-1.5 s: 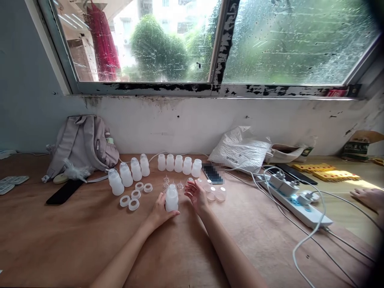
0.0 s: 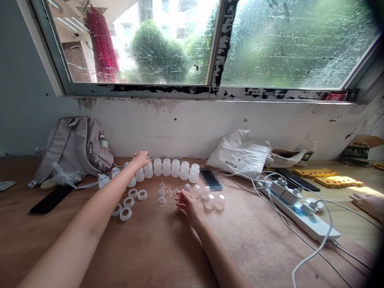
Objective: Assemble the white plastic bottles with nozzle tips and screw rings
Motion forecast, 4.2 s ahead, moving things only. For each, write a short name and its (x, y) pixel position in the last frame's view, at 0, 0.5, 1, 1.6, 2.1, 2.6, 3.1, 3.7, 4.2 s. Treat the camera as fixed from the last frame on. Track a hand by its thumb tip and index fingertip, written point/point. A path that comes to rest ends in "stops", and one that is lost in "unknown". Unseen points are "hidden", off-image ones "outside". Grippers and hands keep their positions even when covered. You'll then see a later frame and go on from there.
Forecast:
white plastic bottle: (158, 167) (158, 167) (158, 167) (158, 167) (158, 167) (158, 167) (158, 167) (156, 166) (159, 178)
white screw ring: (142, 194) (142, 194) (150, 196) (165, 198) (171, 202) (171, 202) (172, 205) (146, 189) (150, 189)
clear nozzle tip: (162, 201) (162, 201) (162, 200) (169, 200) (172, 201) (172, 201) (173, 203) (147, 187) (150, 188)
left hand: (150, 160)/(149, 157) (151, 161)/(151, 154) (153, 195)/(151, 190) (162, 194)/(169, 193) (168, 197)/(174, 196) (169, 199)/(175, 198) (169, 199)/(173, 195) (147, 189)/(146, 188) (151, 188)/(148, 187)
right hand: (183, 190)/(178, 194) (180, 192)/(177, 195) (163, 209)/(160, 200) (169, 203)/(171, 198) (172, 201)/(174, 199) (173, 202)/(176, 203) (173, 201)/(175, 202) (159, 168)/(157, 160) (165, 177)/(166, 175)

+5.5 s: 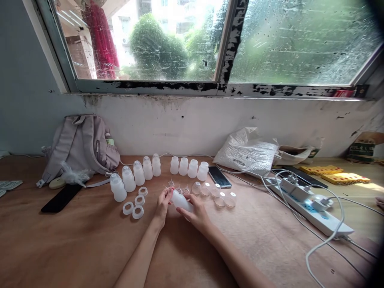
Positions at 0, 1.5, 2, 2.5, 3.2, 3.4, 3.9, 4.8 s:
white plastic bottle: (182, 203) (178, 216) (178, 222) (184, 202) (174, 201) (174, 202) (186, 209) (186, 210)
white screw ring: (173, 194) (170, 203) (171, 207) (184, 187) (171, 187) (172, 188) (190, 199) (192, 198)
clear nozzle tip: (168, 190) (162, 195) (164, 196) (185, 181) (170, 180) (172, 180) (193, 193) hidden
left hand: (170, 192)/(174, 189) (172, 196)/(173, 195) (175, 200)/(174, 198) (177, 193)/(183, 195) (168, 191)/(177, 190) (168, 189)/(177, 191) (193, 210)/(190, 200) (193, 210)/(191, 202)
right hand: (180, 207)/(181, 199) (174, 211)/(176, 207) (174, 220)/(173, 220) (186, 195)/(176, 201) (196, 191)/(197, 181) (196, 191)/(198, 183) (208, 184)/(206, 183) (199, 190)/(195, 185)

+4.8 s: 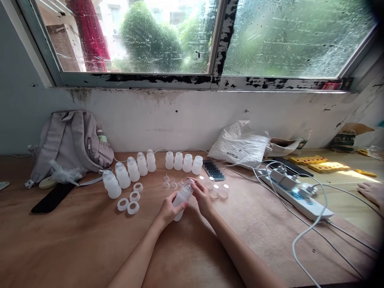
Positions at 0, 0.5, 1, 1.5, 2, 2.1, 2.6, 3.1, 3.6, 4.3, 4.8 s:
white plastic bottle: (181, 203) (179, 205) (178, 204) (179, 196) (178, 199) (177, 197) (161, 162) stops
white screw ring: (133, 208) (133, 208) (133, 208) (133, 208) (133, 208) (133, 208) (133, 208) (133, 208) (133, 208) (133, 208) (170, 185)
clear nozzle tip: hidden hidden hidden hidden hidden hidden (183, 184) (183, 184) (183, 184) (181, 186) (191, 188)
clear dome cap: (188, 186) (186, 187) (184, 187) (181, 185) (180, 187) (179, 183) (161, 151) hidden hidden (160, 151) (160, 151)
left hand: (188, 203)/(186, 195) (186, 201)/(185, 199) (185, 200)/(184, 199) (184, 201)/(177, 188) (185, 193)/(184, 181) (183, 186)/(182, 178) (165, 152)/(162, 148) (166, 153)/(165, 149) (165, 150)/(163, 141) (139, 209)/(134, 208) (168, 183)/(170, 184)
right hand: (193, 183)/(189, 179) (190, 185)/(186, 180) (188, 186)/(184, 181) (187, 189)/(179, 185) (192, 185)/(186, 185) (192, 185)/(186, 185) (185, 188)/(181, 189) (183, 188)/(179, 189) (187, 185)/(184, 184) (182, 191)/(179, 183) (192, 187)/(190, 184)

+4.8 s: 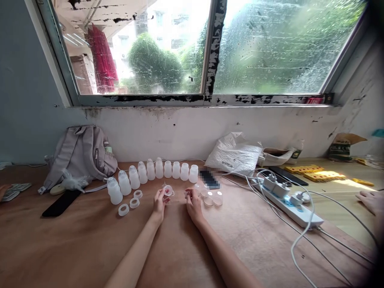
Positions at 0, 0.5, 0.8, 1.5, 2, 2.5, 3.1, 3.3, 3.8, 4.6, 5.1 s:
white plastic bottle: (168, 170) (168, 170) (168, 170) (168, 170) (168, 170) (167, 169) (177, 186) (180, 196) (176, 196) (178, 201) (177, 204)
white screw ring: (167, 191) (175, 194) (179, 196) (180, 199) (175, 198) (155, 192) (155, 190) (156, 190) (164, 189) (169, 190) (168, 193)
clear nozzle tip: (187, 194) (179, 196) (179, 196) (179, 198) (175, 197) (155, 191) (154, 189) (156, 189) (162, 187) (165, 185) (163, 189)
left hand: (165, 189)/(166, 191) (172, 191)/(173, 191) (176, 193)/(175, 191) (178, 200)/(180, 196) (174, 199)/(174, 195) (155, 190)/(152, 190) (155, 188)/(155, 184) (155, 186)/(156, 184) (165, 188)/(161, 186) (165, 188)/(169, 187) (163, 189)/(167, 186)
right hand: (187, 193)/(185, 191) (179, 196)/(180, 196) (181, 196)/(181, 193) (180, 197)/(182, 199) (178, 198)/(177, 198) (169, 171)/(168, 164) (178, 178)/(179, 175) (177, 191)/(181, 183) (175, 202)/(175, 187) (175, 200)/(178, 195) (176, 199)/(174, 197)

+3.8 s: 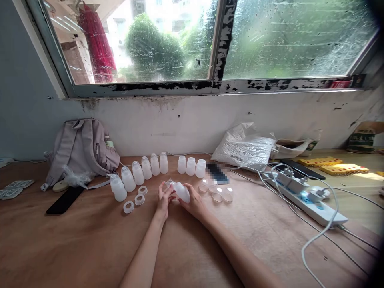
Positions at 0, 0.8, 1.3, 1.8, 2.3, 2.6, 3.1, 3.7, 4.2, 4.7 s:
white plastic bottle: (182, 193) (186, 199) (185, 202) (186, 202) (179, 209) (177, 205) (178, 209) (173, 200) (183, 201) (188, 206)
white screw ring: (170, 186) (176, 187) (174, 191) (175, 191) (171, 197) (170, 196) (170, 197) (170, 188) (187, 191) (192, 197)
clear nozzle tip: (167, 184) (171, 182) (169, 186) (169, 187) (163, 189) (164, 188) (164, 189) (168, 181) (190, 185) hidden
clear dome cap: (203, 186) (203, 186) (203, 186) (203, 186) (203, 186) (203, 186) (203, 186) (201, 187) (201, 187) (196, 193)
left hand: (171, 186)/(167, 182) (171, 186)/(175, 184) (169, 186)/(173, 183) (170, 187)/(170, 180) (172, 189)/(171, 184) (175, 189)/(173, 185) (174, 191)/(172, 190) (180, 191)/(174, 188) (194, 205)/(188, 196) (198, 212)/(195, 198)
right hand: (182, 200)/(182, 184) (183, 198)/(185, 193) (184, 198)/(182, 195) (184, 196)/(180, 197) (177, 202)/(178, 201) (174, 211)/(177, 195) (173, 207)/(178, 200) (200, 187)/(199, 178) (207, 179)/(207, 177) (197, 186)/(196, 187)

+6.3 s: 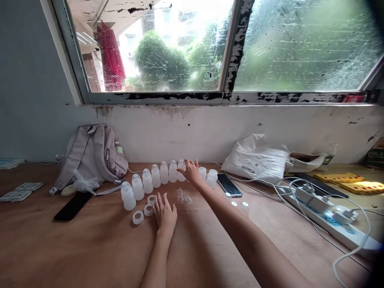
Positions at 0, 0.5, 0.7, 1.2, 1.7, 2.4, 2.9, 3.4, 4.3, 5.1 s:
white plastic bottle: (193, 174) (193, 174) (193, 174) (193, 174) (193, 174) (193, 174) (193, 174) (193, 174) hidden (202, 206)
white screw ring: (152, 199) (159, 199) (158, 202) (186, 208) (189, 206) (192, 207) (196, 209) (197, 213) (187, 206) (193, 212)
clear nozzle tip: (188, 200) (188, 200) (188, 200) (194, 206) (193, 206) (192, 206) (196, 208) (196, 211) (188, 204) (192, 210)
left hand: (171, 204)/(166, 194) (171, 205)/(167, 194) (170, 205)/(165, 195) (189, 210)/(185, 200) (189, 212)/(188, 201) (192, 212)/(191, 201) (193, 214)/(194, 202) (192, 217)/(197, 207) (189, 209)/(186, 200) (197, 216)/(194, 205)
right hand: (178, 167)/(183, 162) (183, 168)/(186, 160) (189, 186)/(189, 179) (194, 204)/(194, 202) (195, 204)/(193, 198) (196, 205)/(195, 200) (194, 206)/(194, 206) (194, 210)/(198, 207) unknown

